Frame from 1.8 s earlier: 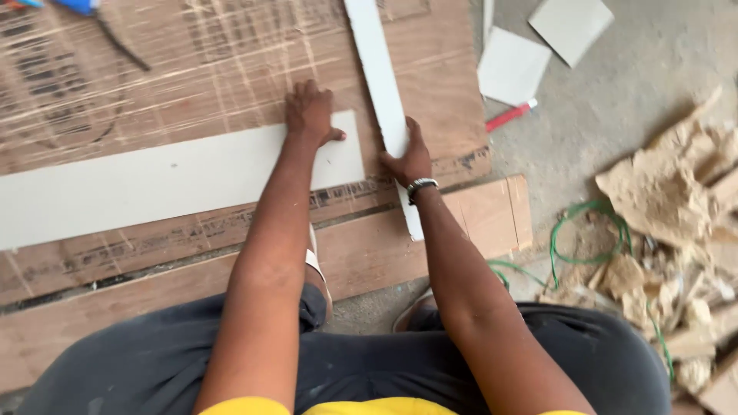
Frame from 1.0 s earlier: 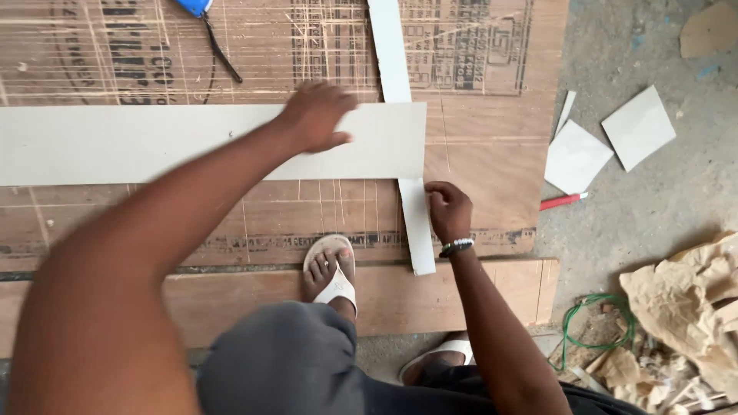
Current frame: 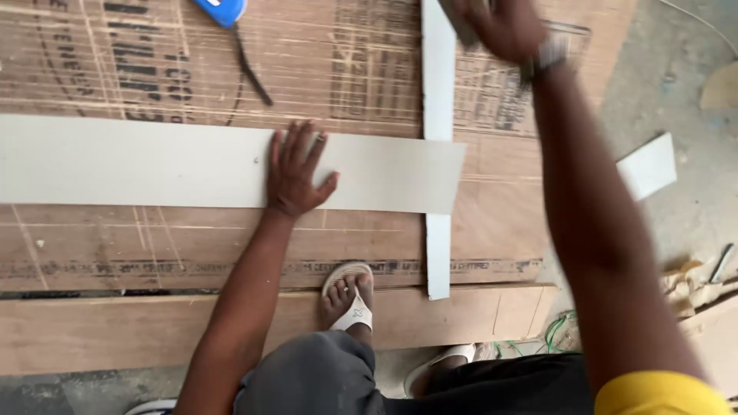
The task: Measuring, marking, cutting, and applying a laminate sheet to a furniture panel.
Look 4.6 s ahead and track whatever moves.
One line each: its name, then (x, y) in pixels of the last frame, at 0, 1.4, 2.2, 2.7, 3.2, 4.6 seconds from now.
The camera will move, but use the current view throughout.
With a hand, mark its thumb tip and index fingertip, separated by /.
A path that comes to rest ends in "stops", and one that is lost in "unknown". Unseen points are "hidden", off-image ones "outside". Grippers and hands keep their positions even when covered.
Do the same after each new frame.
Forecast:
wide off-white laminate sheet: (228, 166) (278, 189) (296, 183) (298, 175) (291, 172) (299, 175)
narrow white strip: (438, 121) (435, 232) stops
metal hand plane with red knob: (464, 20) (503, 209) (473, 206) (452, 236) (452, 234) (460, 212)
left hand: (336, 173)/(323, 132) (429, 217)/(432, 147) (433, 222)/(447, 160) (437, 214)/(444, 157) (435, 216)/(444, 159) (441, 217)/(447, 161)
right hand: (476, 35)/(490, 10) (414, 251)/(445, 233) (457, 222)/(478, 209) (469, 221)/(461, 228) (470, 208)/(458, 199) (471, 206)/(462, 200)

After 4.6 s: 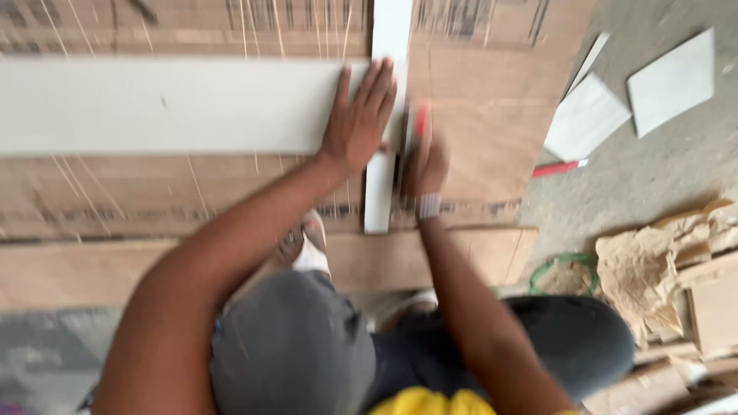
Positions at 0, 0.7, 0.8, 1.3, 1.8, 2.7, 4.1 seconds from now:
wide off-white laminate sheet: (202, 106) (204, 120) (194, 104) (200, 110) (193, 115) (185, 113) hidden
metal hand plane with red knob: (413, 148) (416, 88) (411, 39) (421, 44) (418, 48) (414, 59) hidden
left hand: (390, 154)/(391, 82) (386, 156)/(383, 94) (384, 156)/(382, 91) (386, 160)/(386, 87) (386, 161)/(377, 110) (384, 157)/(385, 87) unknown
right hand: (426, 139)/(421, 133) (426, 80)/(428, 70) (433, 38)/(430, 46) (439, 43)/(430, 60) (433, 42)/(428, 51) (431, 51)/(421, 63) outside

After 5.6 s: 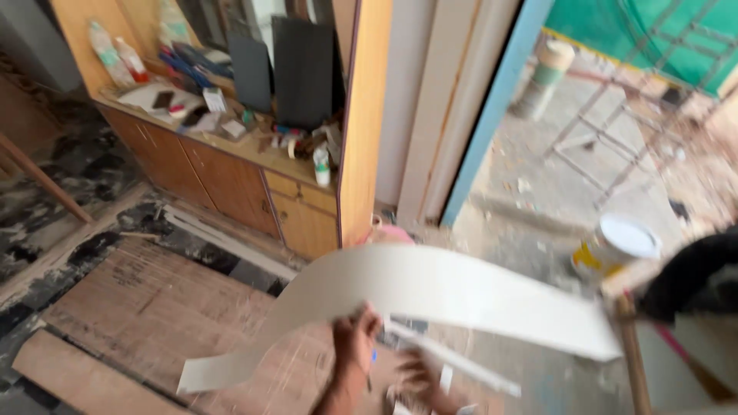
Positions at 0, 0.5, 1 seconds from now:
wide off-white laminate sheet: (386, 280) (334, 284) (246, 287)
left hand: (364, 308)/(360, 307) (391, 302)/(385, 293) (181, 411)/(180, 388)
right hand: (426, 357)/(409, 351) (335, 292)/(324, 288) (288, 274)/(266, 278)

